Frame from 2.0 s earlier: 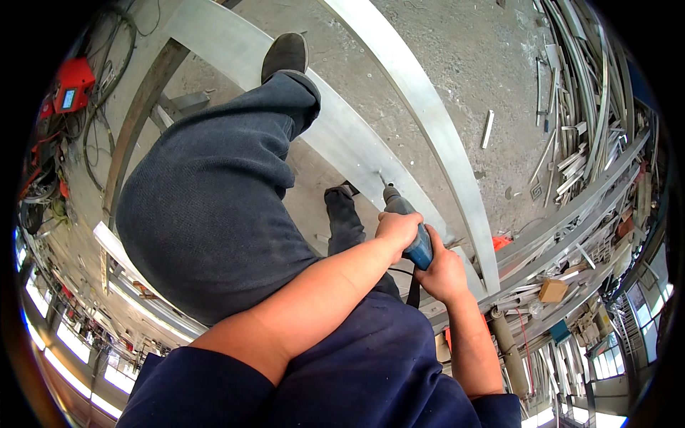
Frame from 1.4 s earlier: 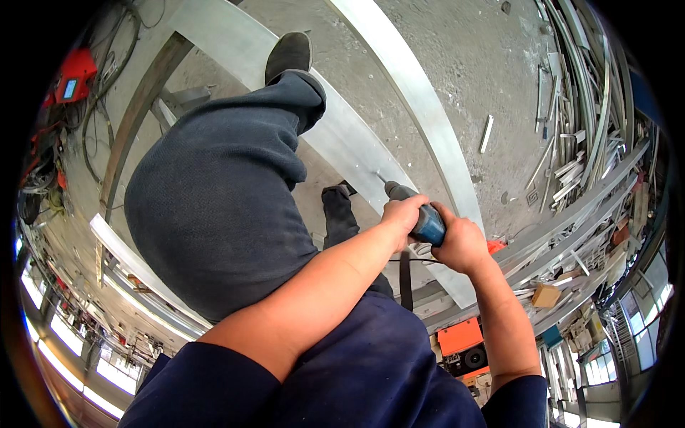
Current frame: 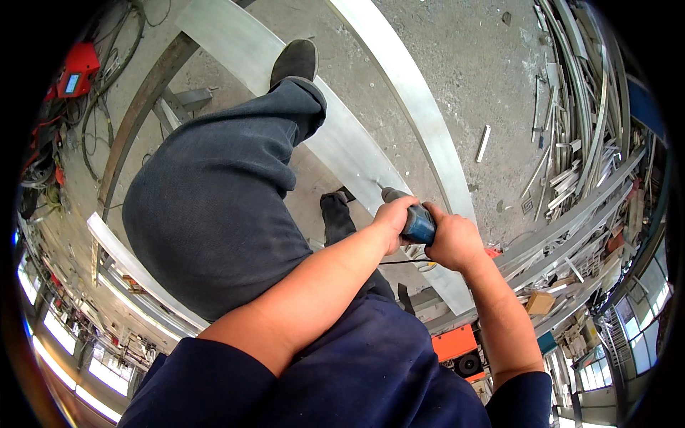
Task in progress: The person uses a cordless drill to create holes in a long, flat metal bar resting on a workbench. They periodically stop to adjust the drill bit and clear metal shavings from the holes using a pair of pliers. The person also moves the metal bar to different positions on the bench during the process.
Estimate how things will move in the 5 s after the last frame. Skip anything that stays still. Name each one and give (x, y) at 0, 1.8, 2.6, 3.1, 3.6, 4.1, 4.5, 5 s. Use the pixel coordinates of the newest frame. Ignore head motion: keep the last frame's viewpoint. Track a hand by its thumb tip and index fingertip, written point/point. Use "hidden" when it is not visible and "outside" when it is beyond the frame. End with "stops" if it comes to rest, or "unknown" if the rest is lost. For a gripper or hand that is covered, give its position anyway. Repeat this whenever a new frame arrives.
blue and grey power drill: (411, 217) (396, 232) (398, 242) (399, 242) (405, 251) (401, 251) (397, 247) (399, 241)
left hand: (416, 198)/(415, 206) (401, 207)/(405, 221) (407, 229)/(395, 235) (407, 229)/(394, 236) (416, 239)/(405, 246) (411, 240)/(400, 246) (407, 236)/(397, 242) (406, 227)/(398, 236)
right hand: (435, 244)/(429, 207) (420, 267)/(417, 226) (409, 285)/(419, 243) (409, 284)/(419, 243) (412, 296)/(426, 253) (407, 296)/(422, 254) (406, 290)/(418, 248) (411, 283)/(418, 240)

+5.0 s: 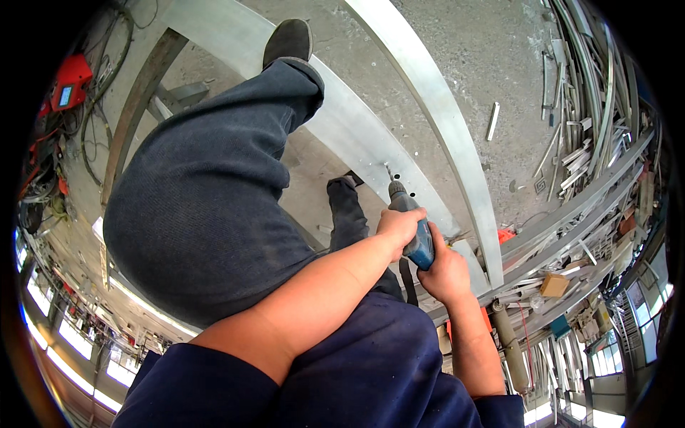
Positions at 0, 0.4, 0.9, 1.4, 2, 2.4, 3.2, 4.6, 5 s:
blue and grey power drill: (412, 226) (413, 223) (413, 223) (413, 221) (407, 217) (410, 218) (443, 284) (427, 296) (432, 283)
left hand: (419, 210)/(410, 219) (422, 207)/(412, 219) (420, 207)/(411, 218) (421, 205)/(412, 217) (416, 194)/(417, 207) (416, 194)/(419, 207) (455, 293)/(442, 273) (439, 286)/(429, 290) (443, 275)/(431, 279)
right hand: (426, 271)/(433, 223) (430, 270)/(434, 221) (430, 270)/(434, 222) (430, 267)/(435, 220) (434, 256)/(431, 211) (436, 254)/(431, 208) (413, 322)/(456, 303) (417, 326)/(442, 305) (425, 320)/(446, 291)

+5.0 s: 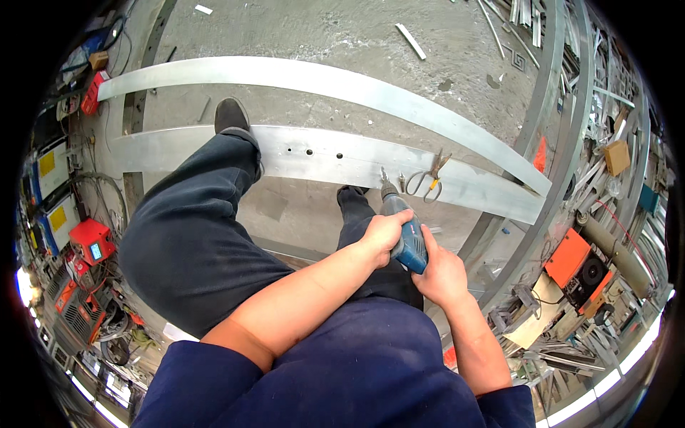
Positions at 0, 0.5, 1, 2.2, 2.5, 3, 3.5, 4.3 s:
blue and grey power drill: (402, 227) (404, 219) (405, 217) (398, 208) (419, 208) (429, 197) (425, 197) (419, 197)
left hand: (410, 210)/(409, 224) (409, 202)/(411, 215) (411, 200)/(411, 213) (400, 181)/(409, 194) (422, 187)/(421, 201) (429, 176)/(430, 191) (424, 174)/(429, 190) (414, 172)/(424, 185)
right hand: (420, 276)/(426, 227) (423, 265)/(427, 216) (423, 262)/(428, 214) (423, 242)/(422, 196) (441, 246)/(437, 201) (458, 230)/(447, 187) (454, 230)/(442, 187) (451, 227)/(435, 183)

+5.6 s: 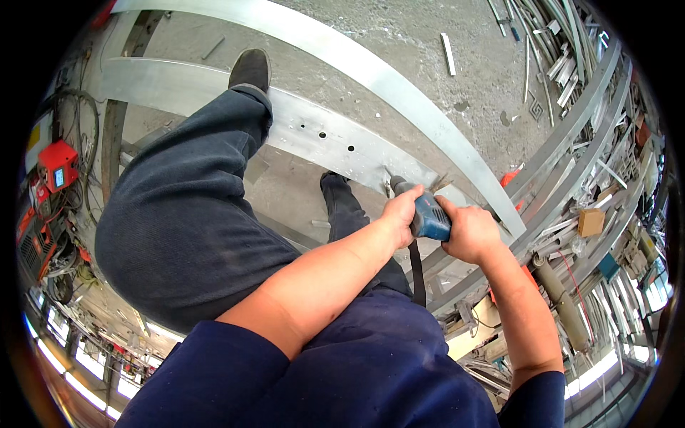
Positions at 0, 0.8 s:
blue and grey power drill: (422, 211) (436, 227)
left hand: (421, 185)/(427, 197) (448, 212)/(434, 216)
right hand: (452, 242)/(441, 199) (437, 281)/(460, 228)

